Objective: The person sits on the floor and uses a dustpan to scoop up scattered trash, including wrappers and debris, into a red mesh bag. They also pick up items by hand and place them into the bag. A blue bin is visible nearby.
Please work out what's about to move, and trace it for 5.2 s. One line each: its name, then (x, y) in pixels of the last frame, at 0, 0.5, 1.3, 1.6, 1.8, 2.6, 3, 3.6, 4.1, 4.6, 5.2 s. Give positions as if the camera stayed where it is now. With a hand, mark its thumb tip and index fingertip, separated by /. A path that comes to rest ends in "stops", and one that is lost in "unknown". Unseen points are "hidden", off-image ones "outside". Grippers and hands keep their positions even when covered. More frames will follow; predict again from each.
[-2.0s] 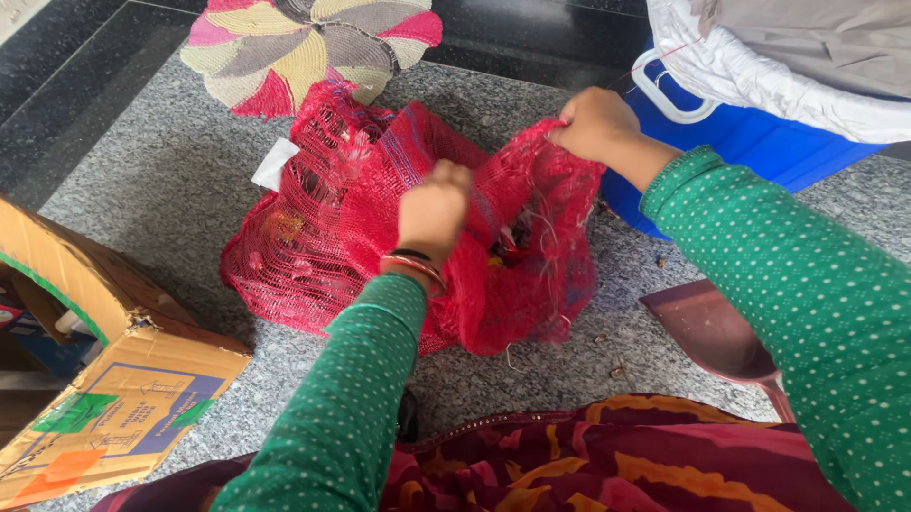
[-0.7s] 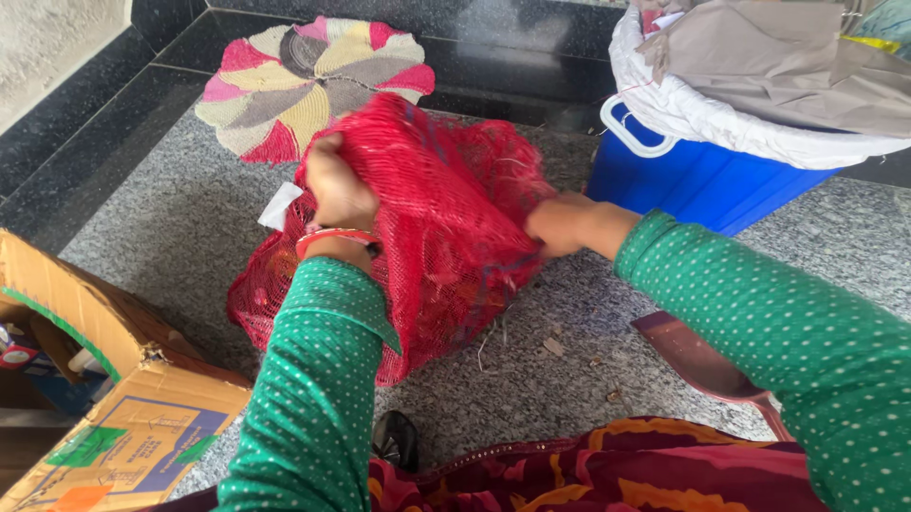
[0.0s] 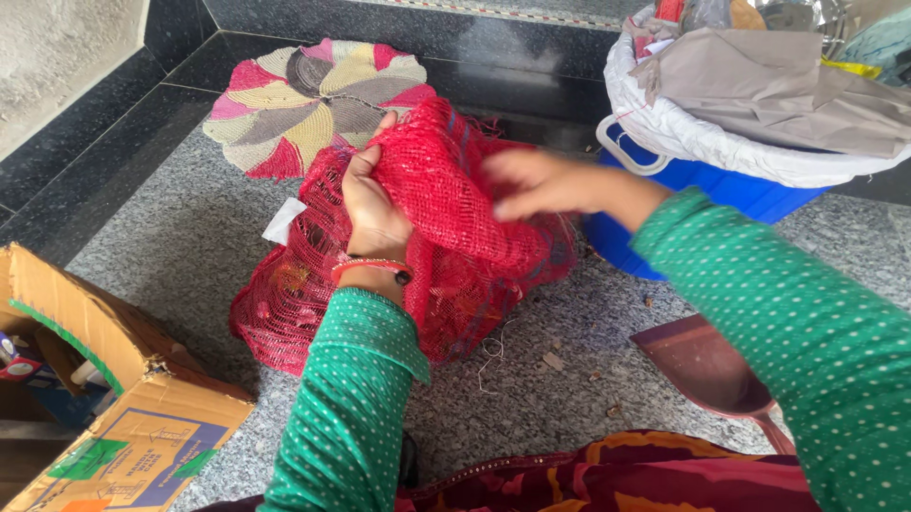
red mesh bag: (420, 242) (405, 258) (423, 243) (416, 254) (421, 234) (449, 237) (466, 225) (447, 232) (461, 232) (451, 224) (454, 226)
blue bin with white liner: (733, 164) (733, 164) (733, 164) (733, 164) (733, 164) (733, 164) (730, 169) (726, 188) (738, 209) stops
large grey-beige paper sheet: (769, 90) (769, 90) (769, 90) (769, 90) (769, 90) (769, 90) (769, 90) (769, 90) (769, 90) (769, 90) (842, 137)
left hand: (370, 149)/(387, 113) (388, 193)/(345, 181) (399, 140)/(410, 139) (441, 139)/(428, 152) (455, 88)/(456, 107) (428, 35)/(444, 43) (479, 13)/(495, 22) (419, 18)/(438, 26) (483, 22)/(502, 40) (377, 12)/(392, 15) (419, 11)/(434, 16)
right hand: (507, 219)/(490, 189) (493, 177)/(490, 167) (532, 337)/(497, 331) (513, 239)/(499, 231) (478, 239)/(453, 211) (545, 185)/(530, 112) (631, 144)/(646, 105) (687, 184)/(702, 146) (564, 186)/(592, 185) (581, 288)/(581, 267) (646, 162)/(635, 120)

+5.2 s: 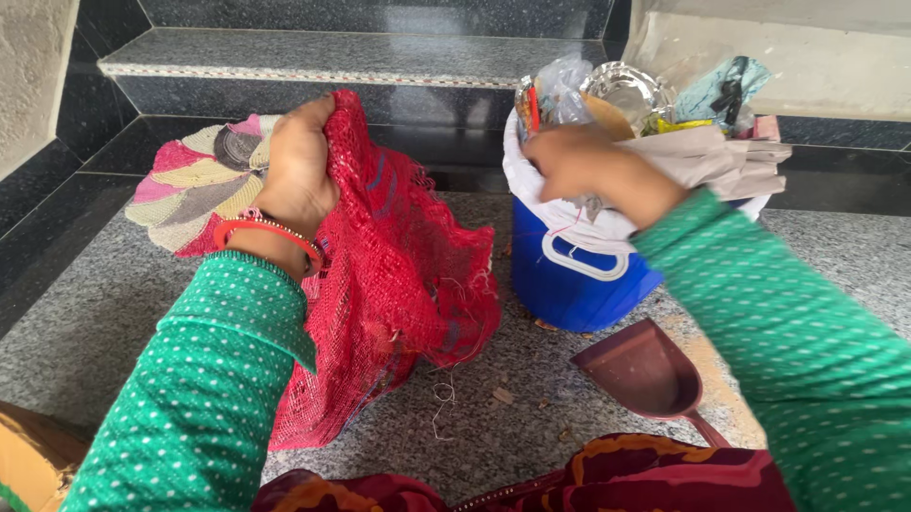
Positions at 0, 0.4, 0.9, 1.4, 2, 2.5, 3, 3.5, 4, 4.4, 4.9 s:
red mesh bag: (384, 277) (384, 278) (373, 278) (363, 278) (355, 293) (354, 284) (357, 278) (356, 265) (401, 281) (402, 284) (409, 279)
large grey-beige paper sheet: (683, 166) (678, 168) (660, 52) (547, 115) (381, 209) (388, 247) hidden hidden hidden hidden hidden
left hand: (328, 95)/(342, 98) (340, 99)/(353, 103) (316, 106)/(332, 112) (300, 102)/(316, 106) (301, 88)/(323, 92) (325, 94)/(345, 103) (307, 94)/(328, 95) (272, 96)/(280, 99) (421, 126)/(429, 129) (411, 190)/(405, 186) (401, 144)/(414, 152)
right hand: (545, 202)/(529, 168) (654, 166)/(658, 137) (714, 5)/outside unknown

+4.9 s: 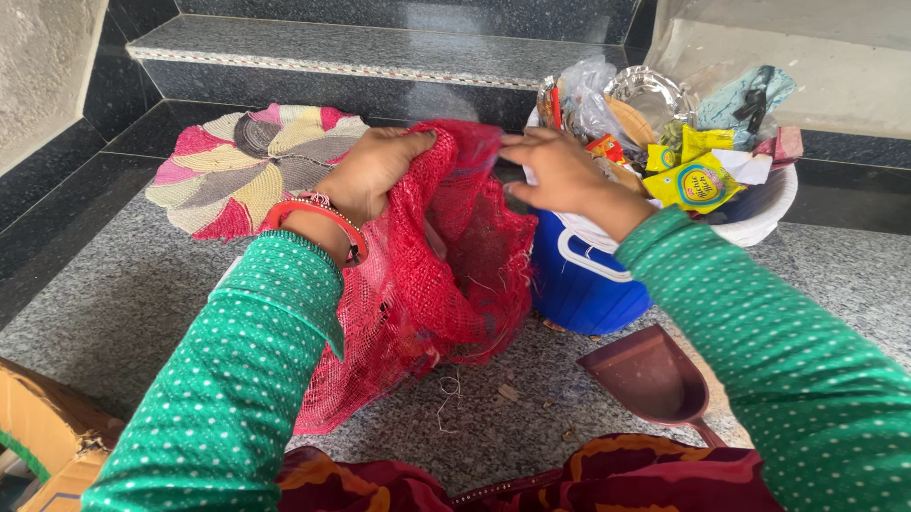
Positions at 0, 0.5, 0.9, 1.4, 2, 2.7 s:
red mesh bag: (427, 270) (420, 278) (416, 278) (418, 280) (414, 277) (410, 278)
small crumpled pink-white wrapper: (585, 166) (585, 166) (590, 171) (598, 109) (441, 241) hidden
left hand: (429, 136)/(440, 144) (419, 130)/(430, 138) (420, 133)/(430, 140) (414, 131)/(425, 139) (403, 119)/(410, 128) (403, 125)/(412, 132)
right hand: (512, 191)/(504, 151) (593, 192)/(588, 172) (595, 192)/(587, 174) (615, 95)/(617, 87) (489, 166)/(484, 158) (615, 141)/(615, 137)

